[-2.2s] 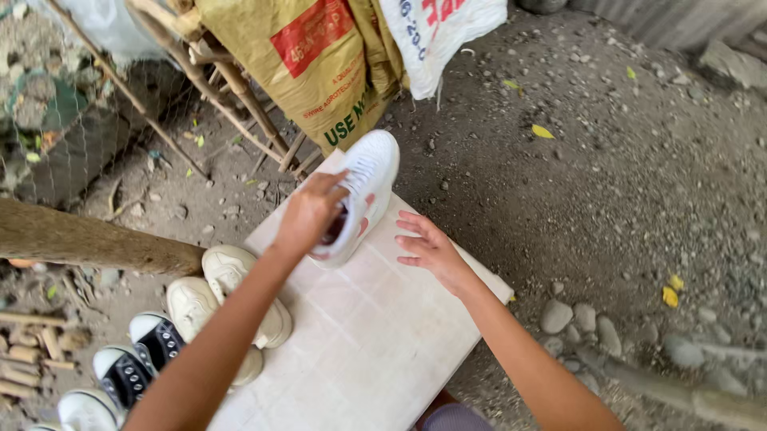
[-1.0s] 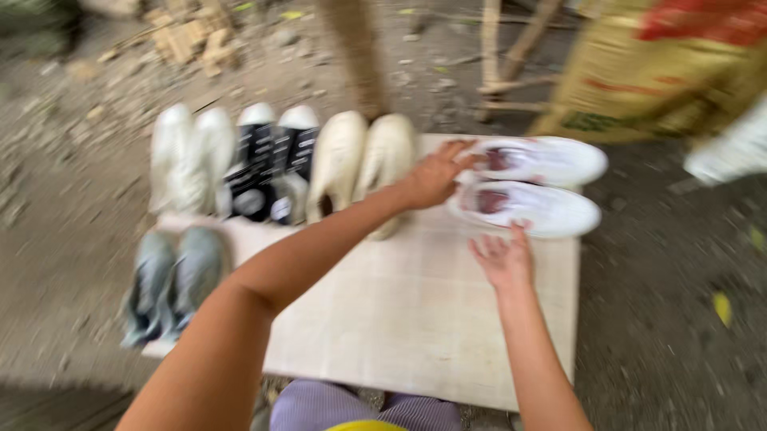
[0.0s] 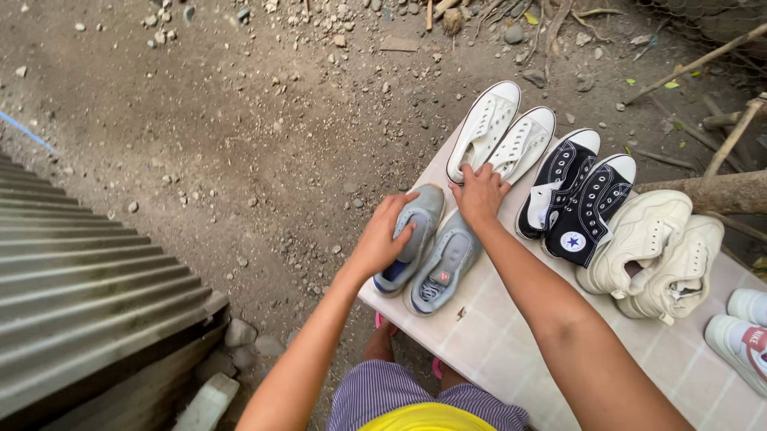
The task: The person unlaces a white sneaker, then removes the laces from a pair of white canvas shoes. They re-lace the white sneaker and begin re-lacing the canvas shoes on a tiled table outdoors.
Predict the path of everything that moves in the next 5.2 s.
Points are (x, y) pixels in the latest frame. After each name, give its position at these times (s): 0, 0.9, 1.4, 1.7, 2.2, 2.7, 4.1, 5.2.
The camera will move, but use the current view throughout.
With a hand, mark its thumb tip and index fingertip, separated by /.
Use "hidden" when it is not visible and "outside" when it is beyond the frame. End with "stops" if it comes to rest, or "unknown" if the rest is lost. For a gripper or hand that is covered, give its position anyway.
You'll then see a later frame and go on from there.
white canvas shoe: (483, 129) (502, 272) (495, 290) (506, 297) (498, 307) stops
white canvas shoe: (521, 146) (556, 275) (571, 308) (559, 303) (555, 314) stops
white shoelace: hidden hidden hidden hidden (660, 333) (709, 318) (672, 325) (742, 382)
left hand: (413, 226)/(415, 193) (497, 298)/(469, 272) (486, 323)/(464, 287) (515, 331)/(497, 293) (661, 370)/(642, 304) (640, 302)/(633, 309) (621, 291)/(633, 285) outside
right hand: (453, 188)/(464, 168) (536, 348)/(537, 334) (576, 351)/(575, 322) (577, 357)/(575, 321) (708, 334)/(694, 324) outside outside outside

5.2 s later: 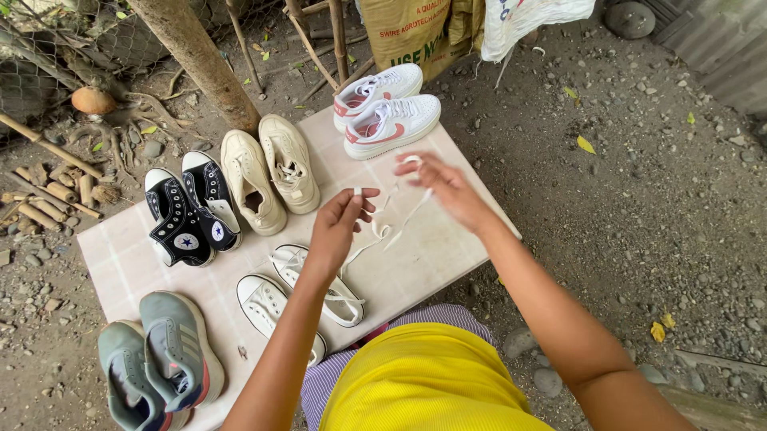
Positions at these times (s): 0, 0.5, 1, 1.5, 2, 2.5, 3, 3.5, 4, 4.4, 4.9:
white shoelace: (355, 245) (347, 249) (398, 226) (299, 235) (206, 318) (202, 385) (214, 343) (192, 371) (155, 374) (207, 366) (215, 347)
white shoelace: (405, 218) (387, 245) (378, 236) stops
left hand: (359, 200)/(377, 196) (347, 228)/(364, 223) (405, 223)/(415, 224) (256, 261)/(267, 260) outside (195, 397)/(186, 382) (194, 350)/(212, 347) (160, 363)/(171, 346) outside outside outside
right hand: (419, 171)/(403, 172) (378, 254)/(371, 236) (423, 246)/(413, 197) (347, 206)/(350, 224) (247, 201)/(250, 217) (196, 384)/(211, 376) (206, 337)/(217, 332) (185, 318)/(223, 336) (217, 295)/(255, 294) (260, 279)/(279, 286) (266, 239)/(283, 246)

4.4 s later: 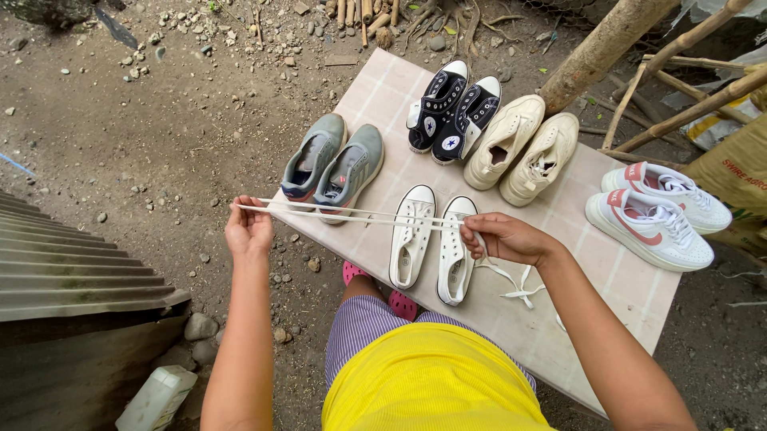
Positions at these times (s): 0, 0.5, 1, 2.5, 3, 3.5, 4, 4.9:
white canvas shoe: (411, 236) (411, 236) (411, 236) (411, 236) (411, 236) (411, 236) (417, 223) (413, 217)
white shoelace: (360, 215) (376, 212) (449, 215) (397, 257) (445, 223) (438, 216) (438, 230) (438, 234)
left hand: (230, 205)/(236, 199) (249, 218)/(255, 211) (433, 228)/(439, 221) (394, 268)/(392, 252) (431, 226)/(437, 220) (418, 202)/(423, 195) (421, 203)/(429, 193) (405, 182)/(405, 177)
right hand: (470, 219)/(474, 239) (507, 204)/(512, 222) (461, 203)/(434, 206) (400, 265)/(404, 260) (460, 225)/(457, 216) (449, 203)/(451, 199) (441, 201)/(445, 200) (428, 209)/(432, 181)

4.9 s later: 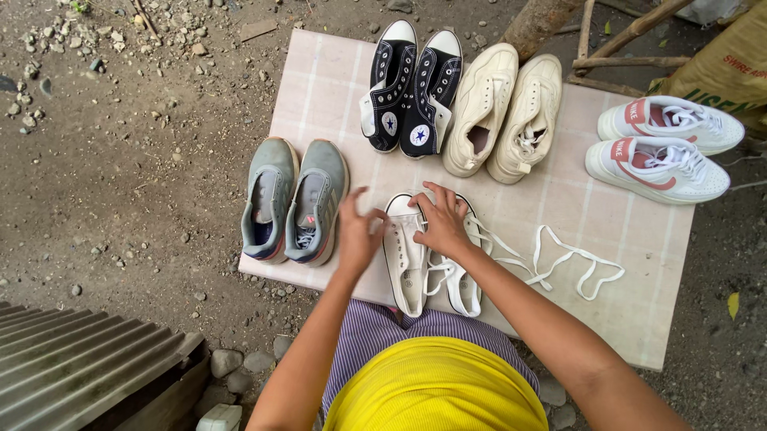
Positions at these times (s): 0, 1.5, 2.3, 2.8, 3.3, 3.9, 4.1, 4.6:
white canvas shoe: (406, 254) (404, 263) (405, 263) (407, 267) (411, 272) stops
white shoelace: (439, 266) (393, 240) (395, 243) (366, 225) (441, 240) (491, 241) (485, 234) (449, 251)
left hand: (385, 225)/(384, 219) (385, 241)/(381, 238) (388, 234)/(387, 229) (289, 195)/(289, 195) (411, 215)/(415, 200) (466, 237)/(466, 229) (459, 236)/(459, 219) (445, 236)/(447, 224)
right hand: (419, 238)/(414, 208) (397, 232)/(403, 221) (395, 230)/(406, 222) (403, 249)/(404, 227) (502, 250)/(506, 235) (527, 262)/(534, 256) (531, 256)/(535, 254) (463, 237)/(458, 226)

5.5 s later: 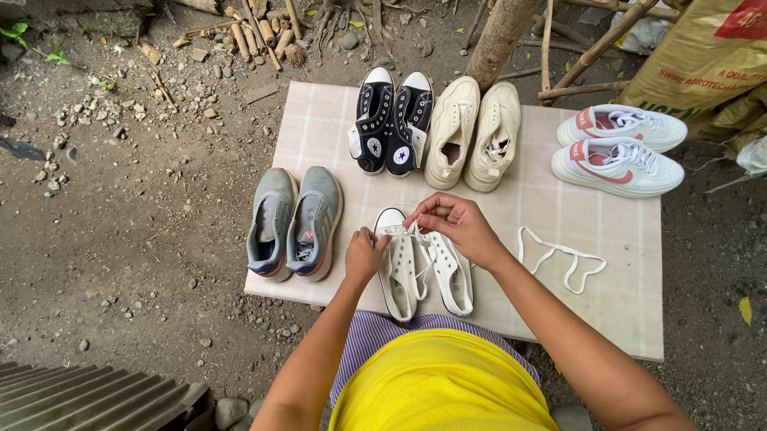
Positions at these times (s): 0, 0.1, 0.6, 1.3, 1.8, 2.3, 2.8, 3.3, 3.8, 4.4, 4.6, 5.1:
white canvas shoe: (395, 263) (396, 263) (396, 267) (382, 277) (373, 274) (384, 273) (389, 266) (392, 280) stops
white shoelace: (413, 239) (414, 239) (408, 227) (367, 248) (361, 251) (341, 265) (348, 252) (400, 302) (437, 278) (438, 257) (425, 240) (424, 221)
left hand: (387, 238)/(372, 242) (377, 232)/(371, 236) (366, 224)/(376, 225) (357, 251)/(365, 230) (350, 254)/(339, 227) (368, 269)/(359, 235) (374, 262)/(364, 233) (415, 266)/(424, 231) (436, 290)/(447, 284) (433, 257)/(448, 254) (426, 241)/(439, 240) (421, 236)/(423, 232)
right hand: (421, 219)/(416, 216) (421, 218)/(416, 215) (438, 197)/(434, 195) (367, 250)/(365, 242) (359, 252)/(363, 247) (355, 260)/(355, 251) (349, 248)/(345, 236) (402, 251)/(365, 225) (467, 288)/(437, 234) (453, 249)/(441, 203) (437, 229)/(429, 218) (435, 219)/(425, 183)

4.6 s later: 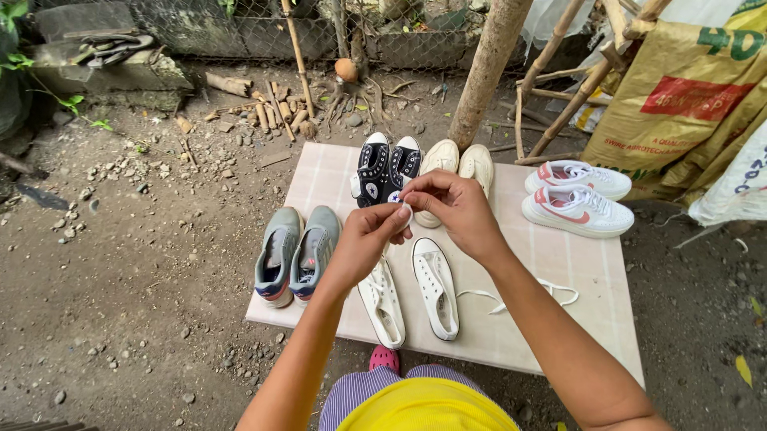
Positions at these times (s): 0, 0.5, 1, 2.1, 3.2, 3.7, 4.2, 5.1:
white canvas shoe: (381, 300) (381, 300) (381, 300) (371, 292) (379, 289) (382, 288) (390, 289) (382, 284)
white shoelace: (405, 211) (404, 194) (406, 202) (399, 228) (453, 197) (454, 218) (440, 215) (382, 232)
left hand: (406, 211)/(417, 217) (401, 203)/(404, 206) (393, 231)/(392, 230) (384, 254)/(383, 251) (383, 278)/(379, 241) (384, 274)/(380, 242) (402, 262)/(394, 247) (390, 233)/(389, 229)
right hand: (413, 198)/(408, 192) (412, 190)/(405, 167) (429, 170)/(423, 167) (436, 222)/(434, 216) (534, 184)/(528, 183) (550, 208)/(544, 204) (512, 195)/(507, 190) (377, 263)/(384, 240)

